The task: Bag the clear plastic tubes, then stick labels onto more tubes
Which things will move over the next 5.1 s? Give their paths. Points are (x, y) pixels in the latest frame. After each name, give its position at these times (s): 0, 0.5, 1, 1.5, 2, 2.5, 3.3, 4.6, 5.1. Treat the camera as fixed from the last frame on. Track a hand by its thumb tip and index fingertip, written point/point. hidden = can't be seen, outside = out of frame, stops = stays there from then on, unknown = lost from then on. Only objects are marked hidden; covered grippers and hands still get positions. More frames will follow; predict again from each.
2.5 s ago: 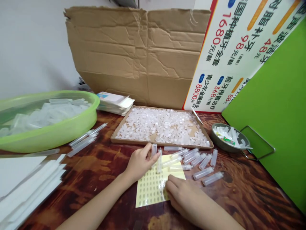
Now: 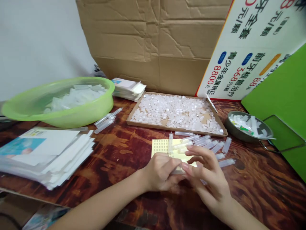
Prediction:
clear plastic tube: (178, 169) (192, 187) (178, 177) hidden hidden hidden hidden hidden hidden
clear plastic tube: hidden hidden hidden hidden (117, 122) (120, 125) (179, 166) (166, 147) (167, 147)
left hand: (185, 178)/(184, 168) (196, 204)/(189, 181) (181, 189)/(183, 171) (117, 125)/(113, 121) (125, 126)/(122, 124) (121, 136)/(126, 133) (185, 167)/(178, 156) (176, 154)/(175, 162) (177, 155)/(175, 161)

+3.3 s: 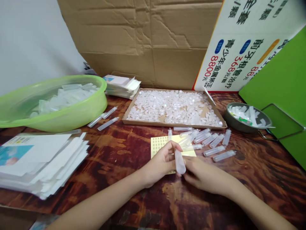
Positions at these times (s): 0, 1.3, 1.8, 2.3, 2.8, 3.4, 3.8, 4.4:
clear plastic tube: (180, 162) (165, 144) (166, 143) (165, 142) (170, 147) (184, 164) (186, 163) (187, 168)
left hand: (186, 163)/(178, 151) (176, 150)/(176, 157) (177, 150)/(176, 157) (176, 149)/(175, 157) (180, 155)/(180, 159) (188, 168)/(182, 173) (188, 166)/(183, 173) (188, 169)/(182, 175)
right hand: (184, 173)/(179, 173) (183, 170)/(180, 172) (182, 169)/(179, 168) (181, 167)/(180, 172) (191, 157)/(193, 164) (198, 151)/(199, 159) (200, 155)/(200, 162) (197, 163)/(201, 162)

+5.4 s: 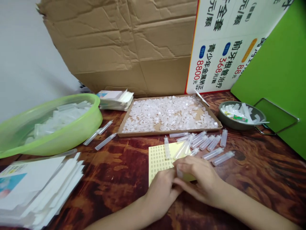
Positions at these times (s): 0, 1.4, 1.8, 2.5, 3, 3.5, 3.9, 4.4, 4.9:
clear plastic tube: (179, 172) (191, 164) (191, 164) (191, 164) (191, 164) hidden hidden hidden hidden
clear plastic tube: (105, 142) (119, 139) (157, 148) (151, 145) (158, 147) (176, 168) stops
left hand: (186, 182)/(185, 180) (119, 131)/(124, 129) (164, 151)/(162, 151) (158, 142)/(158, 150) (165, 149)/(165, 153) (179, 169)/(175, 168) (178, 169)/(175, 168) stops
right hand: (179, 181)/(180, 177) (182, 183)/(185, 191) (182, 185)/(185, 195) (189, 186)/(185, 193) (184, 183)/(186, 189) (186, 168)/(187, 175) (186, 169)/(186, 176) (186, 169)/(186, 175) (187, 170)/(186, 173)

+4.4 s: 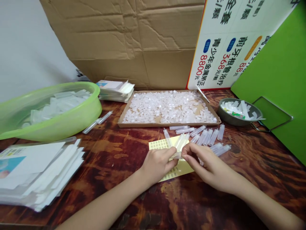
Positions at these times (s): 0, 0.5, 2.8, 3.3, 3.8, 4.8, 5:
clear plastic tube: (90, 127) (90, 127) (90, 127) (90, 127) (90, 127) (153, 141) (161, 147)

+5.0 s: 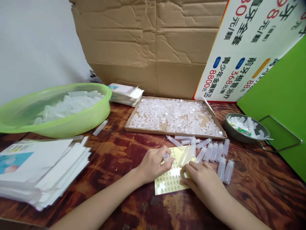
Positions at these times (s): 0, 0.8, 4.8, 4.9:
clear plastic tube: (166, 157) (169, 166) hidden (173, 154)
yellow label sheet: (175, 170) (175, 170) (178, 164) (177, 173)
left hand: (172, 159)/(169, 159) (173, 165)/(177, 162) (189, 182)/(183, 165) (182, 166)/(180, 158)
right hand: (184, 177)/(184, 176) (185, 175)/(182, 166) (186, 185)/(183, 186) (187, 184)/(184, 187)

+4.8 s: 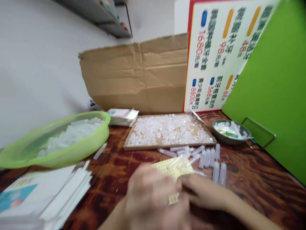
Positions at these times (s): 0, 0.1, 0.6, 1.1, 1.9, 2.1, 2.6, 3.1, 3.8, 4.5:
clear plastic tube: hidden (165, 161) (166, 158) (170, 161) (177, 168) (177, 169) (176, 167) (179, 175) (169, 177) (168, 166)
clear plastic tube: (100, 151) (100, 151) (100, 151) (100, 151) (100, 151) (100, 151) (100, 151) (100, 151) (97, 156) (127, 157)
yellow label sheet: (173, 172) (174, 181) (172, 181) (173, 183) (172, 178) stops
left hand: (176, 181)/(173, 169) (171, 170)/(171, 164) (171, 159)/(168, 165) (176, 163)/(170, 166) (182, 172)/(174, 170) (181, 172)/(175, 171) (179, 170)/(175, 170) (185, 179)/(181, 178) (121, 143)/(115, 144) (124, 153)/(126, 153)
right hand: (184, 193)/(181, 195) (185, 192)/(183, 196) (181, 194)/(183, 195) (181, 190)/(184, 194) (185, 170)/(182, 170) (183, 171)/(180, 172) (183, 172)/(176, 166) (181, 178)/(182, 179) (180, 180)/(174, 174) (181, 182)/(183, 188)

